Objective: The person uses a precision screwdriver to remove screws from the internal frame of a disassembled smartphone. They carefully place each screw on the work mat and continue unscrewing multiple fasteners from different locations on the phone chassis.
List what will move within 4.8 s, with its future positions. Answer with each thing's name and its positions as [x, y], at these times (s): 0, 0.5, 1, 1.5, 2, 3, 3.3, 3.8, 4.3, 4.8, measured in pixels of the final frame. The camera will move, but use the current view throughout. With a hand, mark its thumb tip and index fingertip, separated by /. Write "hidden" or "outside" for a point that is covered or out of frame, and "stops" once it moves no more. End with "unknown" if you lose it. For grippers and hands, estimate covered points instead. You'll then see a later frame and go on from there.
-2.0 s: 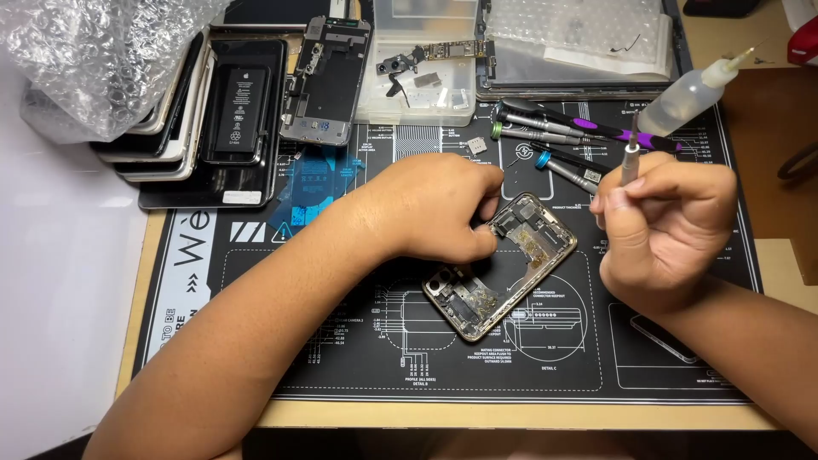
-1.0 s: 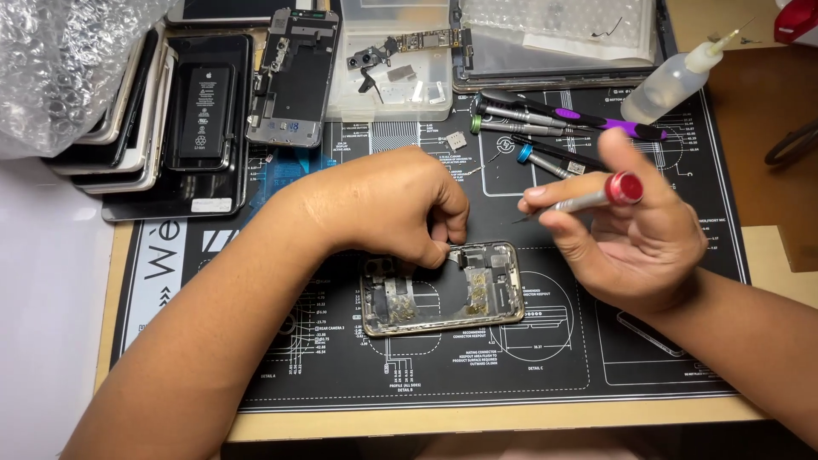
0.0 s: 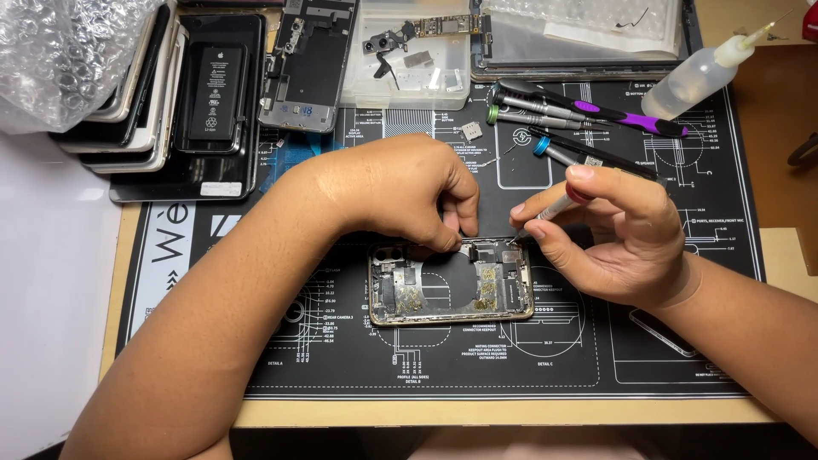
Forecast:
silver precision screwdriver with red cap: [551, 211] [536, 226] [533, 235] [537, 225] [542, 218] [574, 174] [553, 165] [547, 202] [547, 229] [564, 213]
right hand: [538, 230]/[578, 178] [523, 238]/[547, 206] [525, 253]/[554, 222] [547, 230]/[558, 201] [537, 233]/[567, 191] [547, 194]/[585, 119] [529, 182]/[533, 154] [511, 203]/[508, 196] [506, 219]/[489, 204] [524, 207]/[500, 188]

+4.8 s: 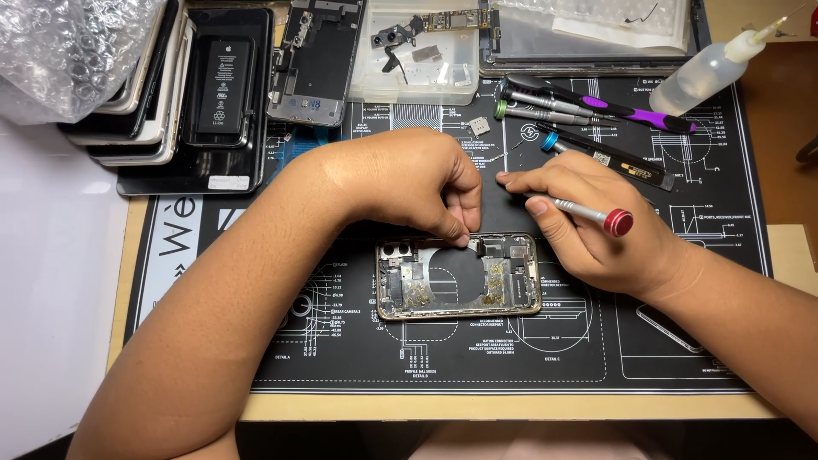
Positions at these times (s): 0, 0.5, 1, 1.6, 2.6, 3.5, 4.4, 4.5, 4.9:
silver precision screwdriver with red cap: [574, 208] [611, 236] [573, 204] [568, 202] [556, 211] [560, 211] [577, 148] [577, 148] [580, 167]
left hand: [457, 247]/[464, 237] [449, 237]/[462, 239] [445, 252]/[447, 243] [442, 249]/[446, 242] [439, 250]/[444, 245] [440, 249]/[447, 242] [444, 239]/[494, 168] stops
right hand: [534, 202]/[509, 183] [550, 216]/[552, 208] [535, 225]/[610, 175] [532, 227]/[594, 171] [548, 237]/[584, 183] [548, 231]/[590, 184] [547, 162]/[558, 144] [547, 161]/[558, 143] [552, 174]/[547, 162]

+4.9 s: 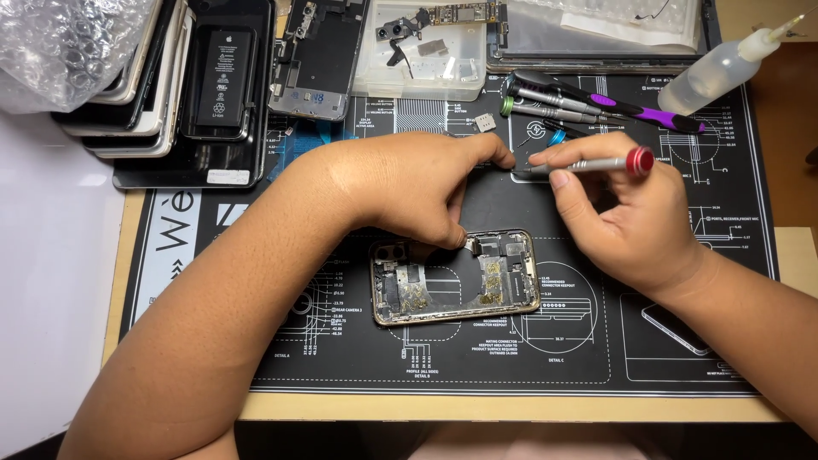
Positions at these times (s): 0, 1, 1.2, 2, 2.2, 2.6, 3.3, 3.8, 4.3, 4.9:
silver precision screwdriver with red cap: [589, 165] [627, 143] [622, 145] [620, 139] [612, 138] [598, 149] [583, 138] [558, 157] [595, 140] [597, 149]
right hand: [561, 172]/[555, 159] [601, 144]/[599, 143] [599, 146]/[596, 143] [593, 141]/[591, 139] [581, 141]/[580, 136] [574, 153]/[567, 144] [558, 137]/[547, 123] [537, 158]/[524, 139] [568, 138]/[544, 123] [568, 147]/[545, 153]

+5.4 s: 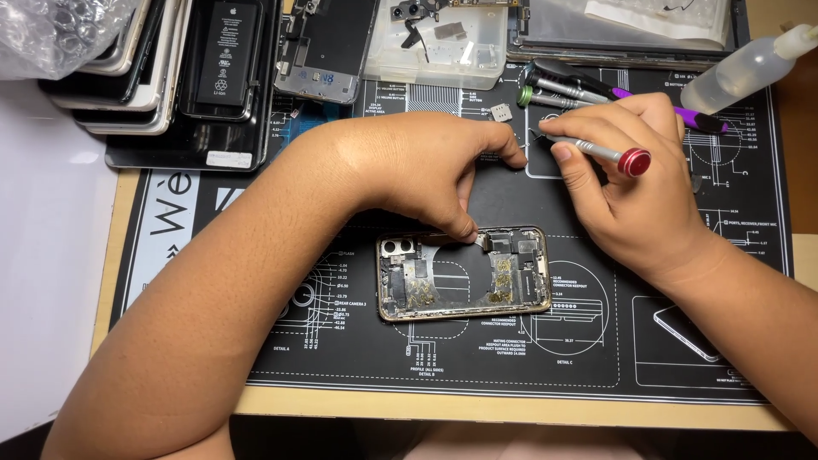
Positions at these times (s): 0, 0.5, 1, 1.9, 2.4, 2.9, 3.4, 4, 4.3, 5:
silver precision screwdriver with red cap: [593, 149] [577, 172] [600, 155] [621, 142] [609, 143] [596, 156] [617, 157] [613, 148] [621, 151] [613, 148]
right hand: [558, 143]/[546, 134] [545, 164]/[534, 147] [561, 146]/[542, 129] [584, 133]/[580, 127] [573, 139]/[569, 131] [564, 150]/[554, 141] [587, 151]/[571, 146] [581, 145]/[570, 136] stops

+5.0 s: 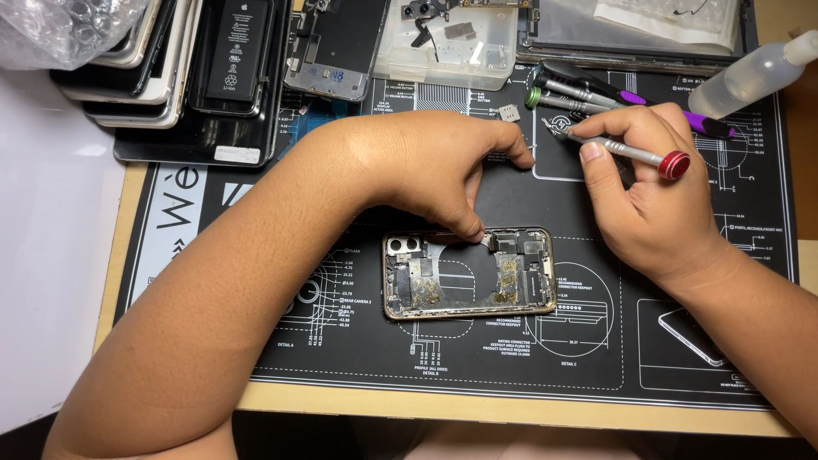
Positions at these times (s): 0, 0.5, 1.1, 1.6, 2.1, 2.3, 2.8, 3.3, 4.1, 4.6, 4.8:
silver precision screwdriver with red cap: [621, 149] [630, 152] [626, 149] [647, 159] [665, 189] [643, 189] [640, 201] [608, 227] [595, 236] [592, 234] [588, 239]
left hand: [461, 234]/[523, 170] [462, 236]/[525, 169] [463, 237]/[524, 170] [462, 237]/[523, 169] [465, 239]/[523, 169] [463, 238]/[524, 168] [463, 237]/[491, 185] [452, 229]/[465, 235] stops
right hand: [592, 146]/[581, 137] [597, 149]/[586, 138] [596, 146]/[586, 135] [610, 146]/[602, 136] [612, 192]/[752, 165] [593, 210]/[787, 142] [597, 214]/[714, 176] [579, 235]/[663, 196] [563, 253]/[631, 217] [586, 269]/[638, 210] [591, 251]/[637, 215]

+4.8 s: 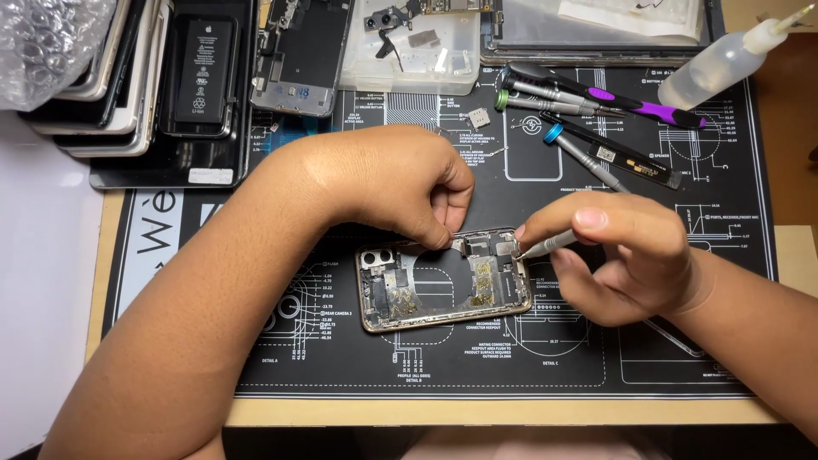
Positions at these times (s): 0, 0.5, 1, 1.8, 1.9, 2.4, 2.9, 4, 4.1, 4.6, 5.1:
silver precision screwdriver with red cap: [551, 244] [555, 243] [559, 240] [568, 227] [566, 230] [564, 236] [568, 226] [624, 173] [634, 154] [601, 143] [595, 150]
right hand: [558, 254]/[591, 220] [550, 260]/[585, 226] [538, 257]/[583, 223] [555, 254]/[610, 194] [551, 258]/[609, 197] [548, 259]/[603, 215] [558, 250]/[609, 197] [583, 198]/[734, 82] [590, 172]/[628, 112] [569, 161]/[582, 132] [563, 166]/[574, 136]

